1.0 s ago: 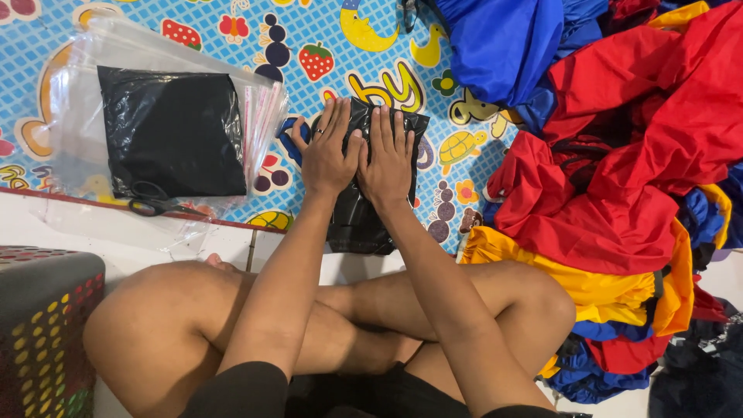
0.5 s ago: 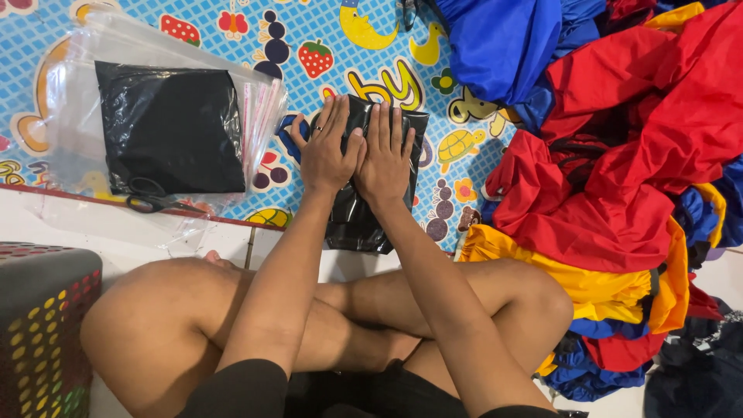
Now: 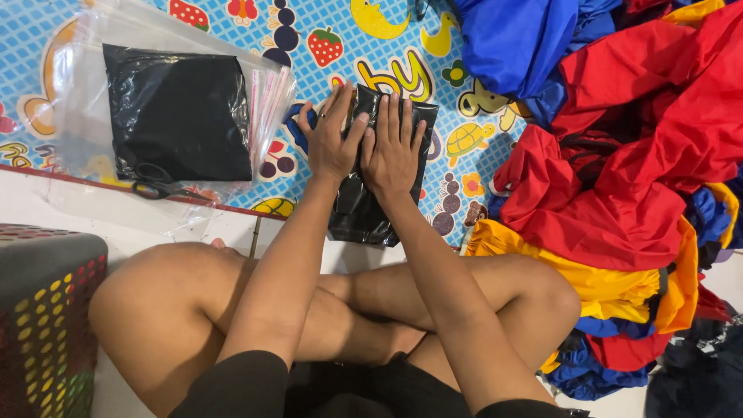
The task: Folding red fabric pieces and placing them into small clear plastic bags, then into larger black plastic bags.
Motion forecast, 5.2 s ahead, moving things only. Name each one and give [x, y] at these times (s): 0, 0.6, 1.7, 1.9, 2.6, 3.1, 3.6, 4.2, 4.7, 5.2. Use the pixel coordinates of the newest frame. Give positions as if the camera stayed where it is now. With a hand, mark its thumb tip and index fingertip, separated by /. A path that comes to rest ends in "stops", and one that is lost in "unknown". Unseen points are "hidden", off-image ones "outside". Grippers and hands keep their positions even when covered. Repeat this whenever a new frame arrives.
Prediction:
filled black plastic mailer bag: [378, 166] [378, 169] [375, 167] [375, 167] [375, 167] [372, 167] [379, 153] [402, 149] [424, 139] [395, 117]
left hand: [364, 114]/[351, 84] [378, 125]/[380, 93] [370, 123]/[368, 91] [366, 124]/[363, 89] [367, 129]/[360, 92] [324, 115]/[325, 117] [327, 201]/[349, 190] [351, 167]/[364, 165] [383, 157]/[378, 95] [381, 124]/[378, 120]
right hand: [369, 129]/[383, 97] [379, 129]/[395, 98] [407, 137]/[417, 109] [407, 137]/[417, 108] [406, 141]/[418, 109] [430, 167]/[430, 161] [420, 210]/[408, 205] [440, 199]/[434, 193] [490, 146]/[502, 142] [434, 170]/[446, 135]

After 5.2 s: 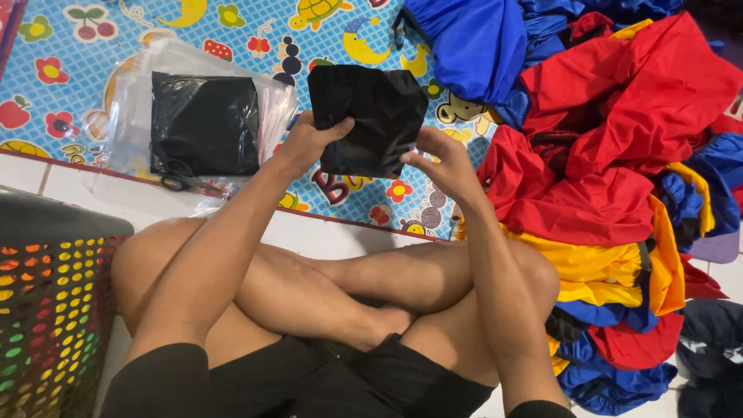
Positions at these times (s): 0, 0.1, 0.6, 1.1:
filled black plastic mailer bag: [367, 118] [364, 116] [384, 119] [383, 122]
right hand: [403, 159]/[410, 129] [405, 159]/[404, 143] [409, 141]/[405, 136] [417, 142]/[411, 147]

